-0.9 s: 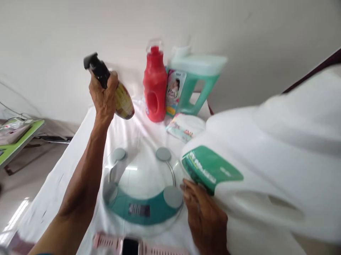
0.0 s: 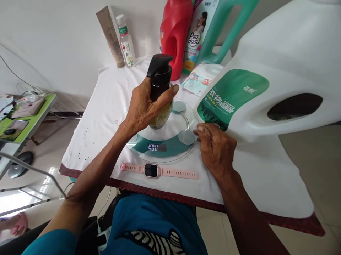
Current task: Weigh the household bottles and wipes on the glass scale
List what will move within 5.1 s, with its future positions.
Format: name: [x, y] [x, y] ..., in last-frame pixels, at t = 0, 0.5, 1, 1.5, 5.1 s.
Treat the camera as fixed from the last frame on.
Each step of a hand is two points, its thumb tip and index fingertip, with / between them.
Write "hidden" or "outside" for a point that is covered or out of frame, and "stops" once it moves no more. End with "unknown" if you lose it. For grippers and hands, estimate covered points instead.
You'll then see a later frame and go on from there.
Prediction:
dark olive pump bottle: [159, 99] [112, 56] stops
white jug with green label: [272, 81] [272, 81] [272, 81] [272, 81] [164, 71]
left hand: [181, 86]/[167, 89] [113, 91]/[122, 95] [108, 100]/[116, 104] [142, 107]/[134, 88] [113, 62]/[127, 66]

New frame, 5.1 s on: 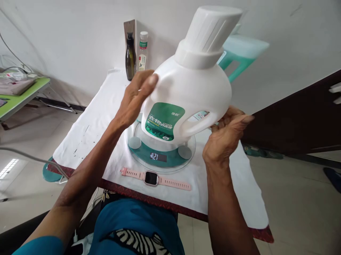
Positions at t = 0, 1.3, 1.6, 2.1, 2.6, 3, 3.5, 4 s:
white jug with green label: [186, 92] [188, 89] [186, 99] [168, 72] [156, 52] [142, 63] stops
red OMO detergent jug: [188, 55] [188, 55] [188, 55] [188, 55] [188, 55] [188, 55] [188, 55] [190, 63]
left hand: [160, 77]/[159, 80] [129, 100]/[135, 106] [128, 104]/[133, 110] [128, 105]/[131, 116] [128, 103]/[132, 114] [129, 103]/[134, 112] stops

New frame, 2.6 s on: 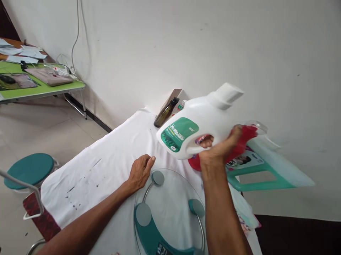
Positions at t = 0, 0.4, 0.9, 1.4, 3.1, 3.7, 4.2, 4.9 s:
white jug with green label: [197, 124] [174, 117] [171, 115] stops
red OMO detergent jug: [240, 142] [240, 142] [240, 142] [223, 147] hidden [237, 196] [237, 196] [237, 225]
right hand: [248, 124]/[218, 131] [204, 114]/[189, 119] [225, 146]/[245, 147] [226, 144]/[221, 157] unknown

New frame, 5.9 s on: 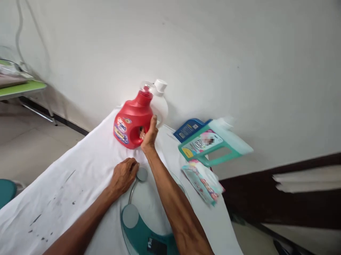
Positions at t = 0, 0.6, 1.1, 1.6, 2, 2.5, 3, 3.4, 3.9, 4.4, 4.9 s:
pack of wet wipes: [203, 181] [203, 181] [207, 186] [163, 201] [162, 201] [162, 201] [162, 201] [162, 201] [170, 206] [124, 159] [116, 151]
left hand: [138, 164]/[136, 170] [140, 164]/[136, 169] [137, 165]/[136, 169] [136, 165]/[136, 169] [136, 165]/[135, 170] [136, 165]/[135, 169] [138, 165]/[136, 169] [155, 178]/[145, 164] [158, 222]/[169, 189] [122, 171]/[119, 150] [129, 169]/[127, 145]
right hand: [158, 114]/[147, 130] [190, 172]/[206, 163] [202, 186]/[214, 185] [159, 222]/[174, 201] [216, 216]/[201, 203] [213, 214]/[200, 216] [205, 212]/[199, 216] [201, 210]/[198, 214] [201, 209]/[197, 210] [201, 209]/[197, 210] [208, 208]/[201, 210]

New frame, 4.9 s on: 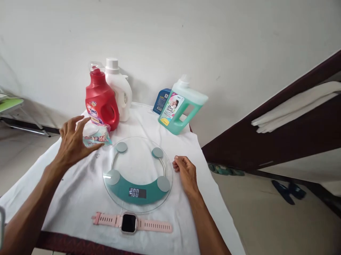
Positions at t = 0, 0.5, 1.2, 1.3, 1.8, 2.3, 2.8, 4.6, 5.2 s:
translucent green Paodudu jug: [181, 108] [181, 108] [190, 116] [187, 122] [162, 130] [163, 132] [163, 132] [157, 132] [145, 97]
left hand: [101, 142]/[93, 124] [114, 151]/[114, 145] [117, 150]/[118, 146] stops
right hand: [175, 155]/[175, 161] [186, 104]/[191, 110] [194, 116]/[202, 126] [193, 124]/[204, 138] [161, 144]/[177, 159] [203, 157]/[181, 162] [181, 155]/[179, 170] [179, 143]/[174, 152] [164, 83]/[167, 105]

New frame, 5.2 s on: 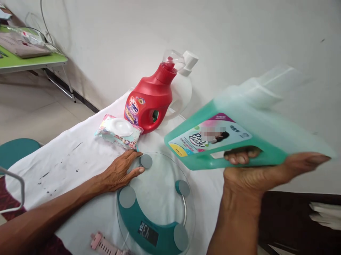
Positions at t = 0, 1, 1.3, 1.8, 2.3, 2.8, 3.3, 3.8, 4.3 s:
translucent green Paodudu jug: [234, 131] [194, 123] stops
blue bottle with angled neck: [223, 127] [223, 127] [233, 127] [285, 187] [201, 199] [208, 182] [208, 182] [208, 182] [203, 195]
right hand: [327, 143]/[260, 158] [229, 124]/[242, 132] [225, 121]/[235, 122] [282, 183]/[300, 188] [190, 207]/[206, 190] [223, 224]/[206, 209] [221, 220]/[205, 208] [218, 219]/[204, 208] [211, 230]/[219, 209]

